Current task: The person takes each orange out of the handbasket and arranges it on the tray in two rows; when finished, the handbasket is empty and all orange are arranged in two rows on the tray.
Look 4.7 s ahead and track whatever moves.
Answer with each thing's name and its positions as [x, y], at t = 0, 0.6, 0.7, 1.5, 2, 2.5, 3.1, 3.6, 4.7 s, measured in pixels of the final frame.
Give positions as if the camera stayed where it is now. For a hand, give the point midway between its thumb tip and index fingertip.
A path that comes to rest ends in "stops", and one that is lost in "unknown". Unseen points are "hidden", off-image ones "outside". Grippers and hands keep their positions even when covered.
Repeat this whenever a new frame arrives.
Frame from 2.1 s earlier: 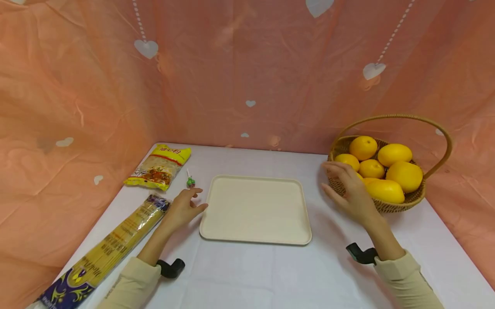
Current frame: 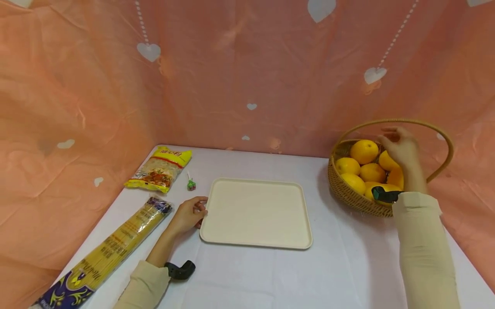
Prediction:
orange: [364, 152] [364, 152] [364, 152] [363, 151] [366, 149] [372, 147] [341, 169] [291, 171] [235, 174]
right hand: [379, 131] [366, 143] [365, 142] [365, 147] [366, 146] [370, 140] [340, 163] [290, 160] [230, 171]

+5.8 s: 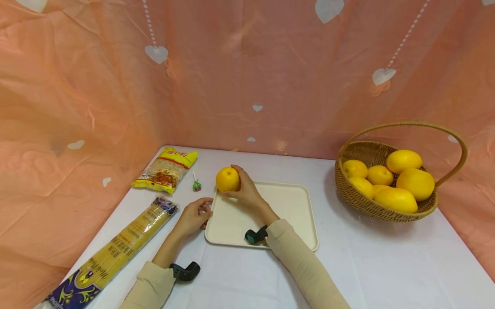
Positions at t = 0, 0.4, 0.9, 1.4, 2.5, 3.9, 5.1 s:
right hand: [224, 179] [226, 180] [228, 176] [243, 168] [337, 163] [406, 132] [406, 146]

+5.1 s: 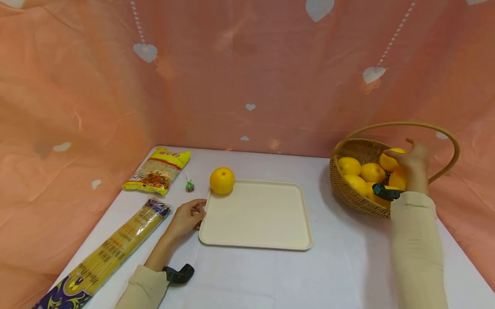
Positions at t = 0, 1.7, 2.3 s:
orange: [393, 160] hidden [384, 145]

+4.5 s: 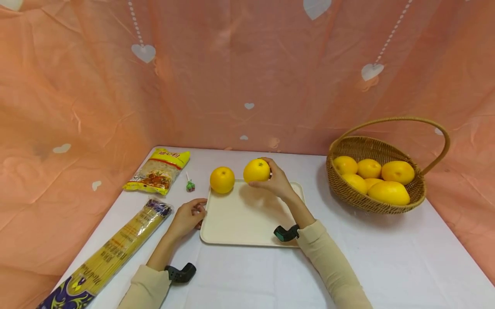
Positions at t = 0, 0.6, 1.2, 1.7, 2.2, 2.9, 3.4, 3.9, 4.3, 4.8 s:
orange: [257, 173] [247, 180] stops
right hand: [252, 171] [243, 178] [243, 179] [244, 179] [244, 177] [260, 166] [298, 162] [339, 157] [357, 146] [361, 139]

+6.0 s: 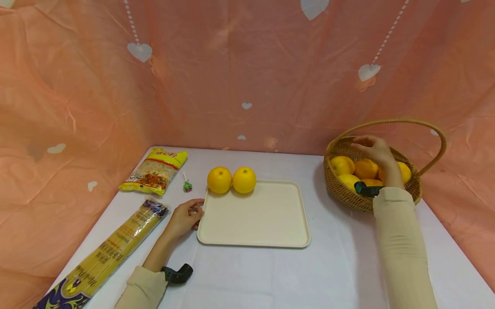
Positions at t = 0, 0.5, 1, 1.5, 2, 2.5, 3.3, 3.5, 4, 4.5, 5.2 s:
orange: [342, 166] [342, 166] [342, 168] [340, 166] [340, 166] [344, 163] [357, 153] [360, 158] [352, 165] [314, 169] [280, 171]
right hand: [350, 143] [340, 156] [341, 161] [338, 164] [336, 161] [338, 159] [353, 147] [354, 152] [349, 162] [310, 167] [275, 168]

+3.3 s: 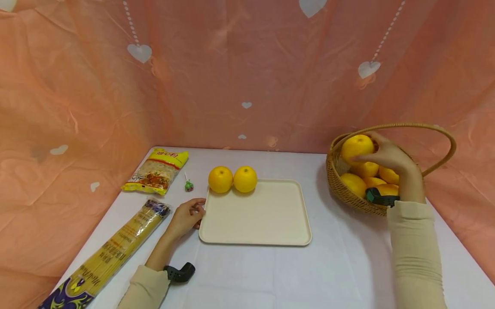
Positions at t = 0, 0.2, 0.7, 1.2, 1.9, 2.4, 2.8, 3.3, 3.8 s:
orange: [357, 150] [360, 155] [352, 162] [314, 167] [280, 169] [274, 176] [270, 179] stops
right hand: [354, 145] [355, 150] [349, 160] [311, 165] [276, 167] [269, 172] [266, 177] stops

